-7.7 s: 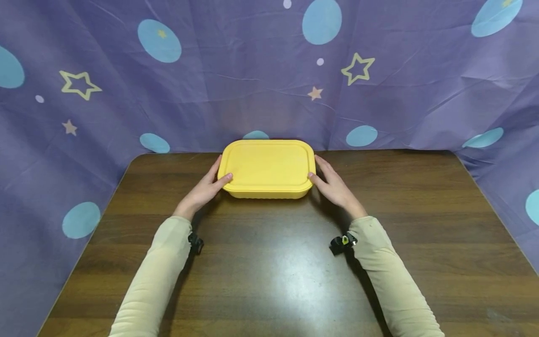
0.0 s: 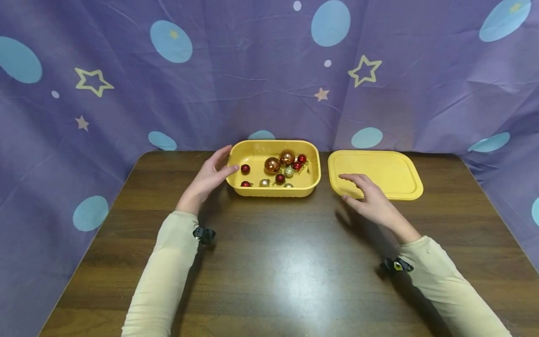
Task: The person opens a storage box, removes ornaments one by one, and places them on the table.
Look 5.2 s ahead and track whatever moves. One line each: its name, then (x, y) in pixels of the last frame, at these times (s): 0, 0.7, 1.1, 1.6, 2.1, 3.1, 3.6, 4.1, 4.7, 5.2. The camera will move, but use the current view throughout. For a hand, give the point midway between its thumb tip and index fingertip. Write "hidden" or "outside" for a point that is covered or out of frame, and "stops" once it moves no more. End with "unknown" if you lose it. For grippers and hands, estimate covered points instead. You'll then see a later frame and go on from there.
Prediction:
large copper ball ornament: (272, 166) (272, 166) (272, 166) (272, 166) (272, 167) (273, 168) (280, 164) (297, 159) (325, 174) (328, 191)
left hand: (228, 157) (229, 166) stops
right hand: (336, 186) (302, 176) (282, 174) (268, 166) (267, 166) (267, 166) (275, 162) (293, 158) (322, 171) (325, 188)

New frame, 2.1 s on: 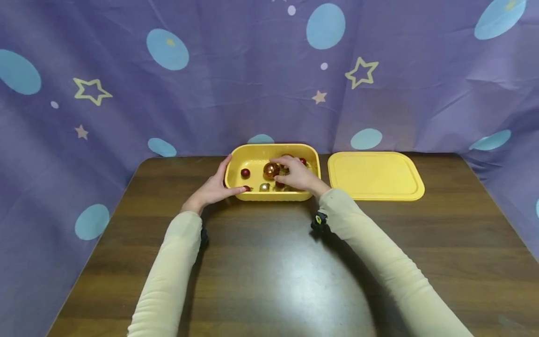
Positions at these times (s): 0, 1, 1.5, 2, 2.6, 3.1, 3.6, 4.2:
large copper ball ornament: (271, 170) (271, 171) (279, 168) (295, 163) (324, 176) (327, 193) (321, 200) (314, 202)
right hand: (266, 169) (266, 170) (274, 165) (291, 161) (321, 174) (325, 191) (319, 196) (328, 187)

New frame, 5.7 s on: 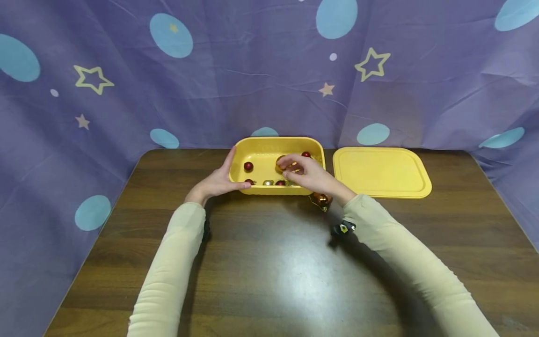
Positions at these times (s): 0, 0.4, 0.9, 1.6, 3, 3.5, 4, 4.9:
small dark red ball ornament: (280, 183) (280, 183) (278, 181) (275, 179) (311, 169) (331, 168) (340, 183) (339, 198)
right hand: (275, 170) (271, 176) (270, 182) (267, 175) (301, 169) (321, 167) (331, 182) (331, 197)

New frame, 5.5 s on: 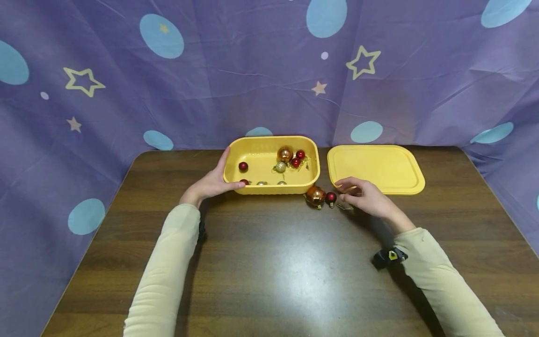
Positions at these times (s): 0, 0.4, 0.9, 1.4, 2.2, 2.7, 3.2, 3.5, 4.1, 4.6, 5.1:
small gold ball ornament: (281, 183) (281, 183) (281, 183) (281, 183) (281, 183) (281, 183) (281, 183) (281, 183) (280, 185) (277, 180) (280, 171)
right hand: (332, 191) (326, 183) (309, 175) (306, 174) (309, 173) (301, 171) (279, 173) (272, 173) (272, 186) (270, 179) (273, 170)

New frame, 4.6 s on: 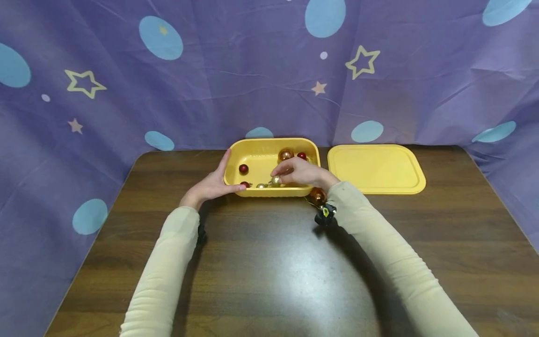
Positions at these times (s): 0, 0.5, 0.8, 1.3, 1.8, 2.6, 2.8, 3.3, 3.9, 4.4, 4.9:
small gold ball ornament: (276, 181) (279, 171) (283, 170) (299, 169) (319, 170) (348, 188) (349, 193) (345, 196) stops
right hand: (270, 179) (273, 171) (277, 166) (294, 166) (312, 169) (343, 187) (344, 191) (340, 196) (341, 195) (336, 183) (308, 181)

